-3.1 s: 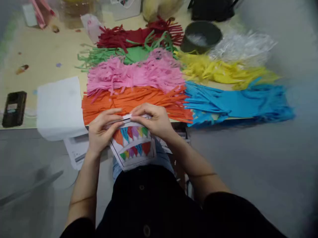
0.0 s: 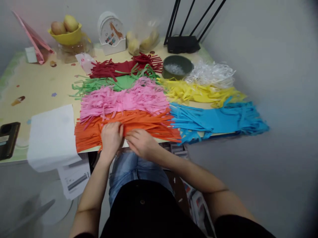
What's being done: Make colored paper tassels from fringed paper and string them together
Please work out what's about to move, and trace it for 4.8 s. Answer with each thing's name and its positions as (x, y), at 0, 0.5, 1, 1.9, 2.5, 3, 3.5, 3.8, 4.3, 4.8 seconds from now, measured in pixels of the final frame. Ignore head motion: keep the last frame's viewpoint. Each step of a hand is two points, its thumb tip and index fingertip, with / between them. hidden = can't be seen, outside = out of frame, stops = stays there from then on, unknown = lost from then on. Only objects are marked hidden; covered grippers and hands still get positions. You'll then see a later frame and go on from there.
orange fringed paper sheet: (122, 124) (100, 121) (51, 114) (121, 135) (122, 137) (124, 133) (125, 135) (126, 133) (128, 132) (125, 133)
right hand: (127, 138)/(125, 135) (132, 122)/(128, 118) (133, 132)/(128, 125) (153, 123)/(135, 119) (152, 132)/(141, 131) (142, 130)/(142, 128) (148, 128)/(141, 130) (149, 128)/(141, 132) (140, 139)/(130, 126) (151, 127)/(142, 128)

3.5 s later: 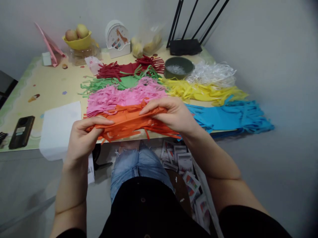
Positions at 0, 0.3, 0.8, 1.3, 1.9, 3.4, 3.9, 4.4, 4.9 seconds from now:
orange fringed paper sheet: (126, 121) (127, 120) (129, 118) (127, 119) (127, 120) (129, 120) (127, 122) (129, 125) (135, 120)
left hand: (106, 125)/(110, 124) (109, 128)/(114, 119) (120, 125)/(120, 130) (106, 126)/(111, 124) (115, 124)/(110, 116) (115, 125)/(114, 122) (116, 124)/(116, 120) (116, 127)/(117, 131) (128, 124)/(132, 123)
right hand: (147, 116)/(140, 117) (147, 115)/(140, 118) (139, 124)/(131, 113) (149, 114)/(141, 115) (142, 118)/(140, 111) (142, 118)/(140, 112) (141, 121)/(135, 119) (146, 125)/(138, 127) (147, 123)/(138, 121)

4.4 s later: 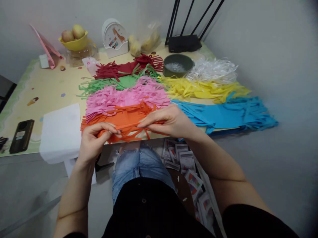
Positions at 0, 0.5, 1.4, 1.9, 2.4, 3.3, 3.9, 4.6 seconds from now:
orange fringed paper sheet: (127, 128) (133, 122) (130, 125) (134, 127) (137, 123) (146, 97) (144, 111) (151, 104)
left hand: (114, 130)/(115, 134) (126, 127)/(130, 125) (119, 124)/(125, 126) (131, 126)/(133, 128) (127, 122)/(136, 116) (133, 90)/(136, 91) (132, 101)/(131, 104) (149, 98)/(149, 100)
right hand: (145, 127)/(137, 130) (145, 126)/(136, 123) (142, 122)/(135, 123) (145, 126)/(136, 130) (136, 127)/(135, 130) (160, 69)/(157, 74) (172, 65)/(175, 63) (158, 92)/(153, 94)

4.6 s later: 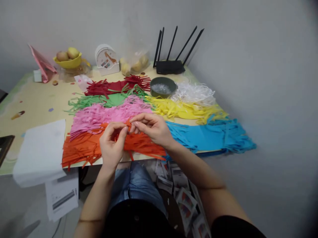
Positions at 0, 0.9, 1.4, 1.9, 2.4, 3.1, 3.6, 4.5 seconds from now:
orange fringed paper sheet: (128, 134) (98, 181) (95, 181) (95, 179) (91, 182) (75, 188) outside outside
white paper sheet: (41, 152) (41, 152) (41, 152) (41, 152) (41, 152) (41, 152) (41, 152) (42, 144)
left hand: (127, 127)/(127, 129) (115, 148)/(116, 150) (113, 150)/(111, 150) (111, 155)/(110, 155) (112, 158)/(112, 155) (99, 167)/(99, 165) (28, 153)/(23, 156) (60, 144)/(55, 138)
right hand: (132, 125)/(130, 124) (116, 144)/(115, 145) (113, 149)/(113, 149) (109, 154)/(113, 151) (111, 155)/(109, 160) (99, 158)/(105, 166) (122, 151)/(119, 146) (124, 144)/(124, 145)

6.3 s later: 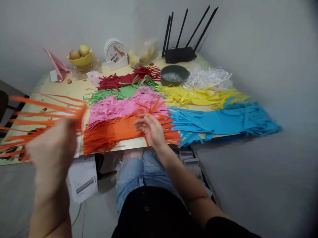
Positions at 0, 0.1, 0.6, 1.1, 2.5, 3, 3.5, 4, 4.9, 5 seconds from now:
orange fringed paper sheet: (67, 119) (111, 129) (127, 122) (128, 119) (128, 121) (126, 122) (126, 124) stops
left hand: (83, 130)/(86, 131) (97, 127)/(100, 126) (113, 122)/(113, 124) (108, 118)/(107, 116) (124, 122)/(117, 129) (111, 122)/(113, 120) (105, 130)/(110, 132) (115, 127)/(110, 123) (112, 128)/(111, 134) (115, 128)/(109, 136)
right hand: (145, 115)/(137, 114) (133, 126)/(130, 118) (146, 116)/(135, 115) (144, 107)/(140, 107) (138, 118)/(132, 107) (139, 117)/(138, 118) (143, 117)/(143, 119) (138, 119)/(132, 111) (136, 123)/(134, 123) (136, 122)/(132, 118)

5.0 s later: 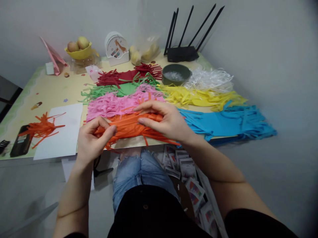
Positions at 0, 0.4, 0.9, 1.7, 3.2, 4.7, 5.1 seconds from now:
orange fringed paper sheet: (126, 124) (127, 123) (127, 127) (131, 120) (130, 129) (124, 131) (125, 134)
left hand: (115, 127)/(109, 134) (117, 127)/(115, 126) (117, 129)/(115, 132) (126, 128)/(133, 127) (116, 118)/(119, 123) (120, 126)/(120, 125) (122, 127)/(122, 127)
right hand: (138, 121)/(134, 117) (140, 120)/(137, 118) (141, 127)/(138, 128) (138, 126)/(132, 124) (169, 71)/(173, 68) (124, 122)/(123, 122) (125, 124)/(124, 125)

